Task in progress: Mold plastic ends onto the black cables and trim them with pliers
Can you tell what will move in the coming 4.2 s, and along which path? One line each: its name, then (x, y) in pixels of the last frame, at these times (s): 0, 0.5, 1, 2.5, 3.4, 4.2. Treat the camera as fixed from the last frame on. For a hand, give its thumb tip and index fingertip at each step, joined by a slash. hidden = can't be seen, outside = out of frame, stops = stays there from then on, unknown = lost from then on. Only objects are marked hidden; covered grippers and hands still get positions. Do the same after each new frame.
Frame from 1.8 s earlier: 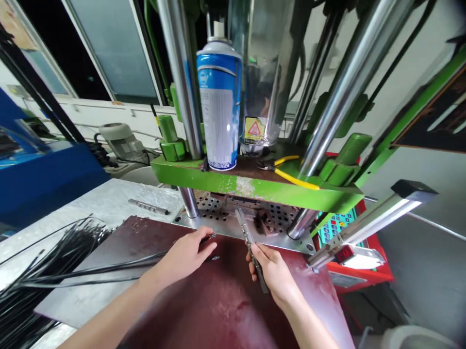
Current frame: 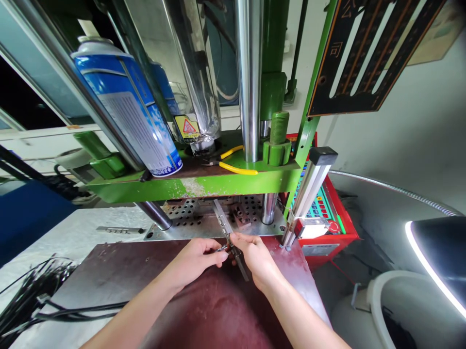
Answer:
left hand: (227, 254)/(220, 266) (231, 252)/(222, 265) (229, 249)/(222, 260) (228, 243)/(219, 259) (221, 235)/(220, 243) (225, 239)/(219, 248)
right hand: (229, 232)/(228, 249) (227, 234)/(225, 249) (225, 235)/(218, 245) (224, 235)/(218, 248) (224, 244)/(225, 243) (224, 246)/(224, 244)

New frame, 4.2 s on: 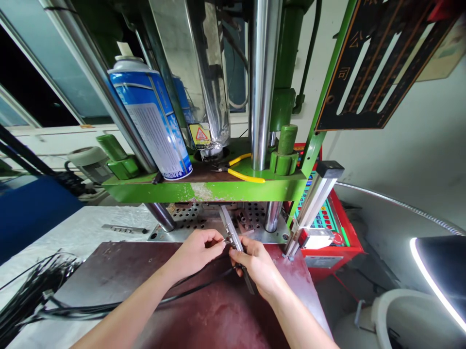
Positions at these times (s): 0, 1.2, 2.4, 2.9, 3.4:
metal mold insert bar with dark handle: (236, 244) (235, 242) (236, 241) (227, 249) (219, 246)
small bunch of black cables: (120, 307) (154, 300) (154, 301) (100, 330) outside
left hand: (229, 243)/(223, 252) (224, 237)/(222, 245) (215, 253)/(216, 250) unknown
right hand: (228, 251)/(228, 248) (227, 245)/(228, 251) (227, 241)/(233, 254) (214, 240)/(226, 256) (206, 252)/(230, 255)

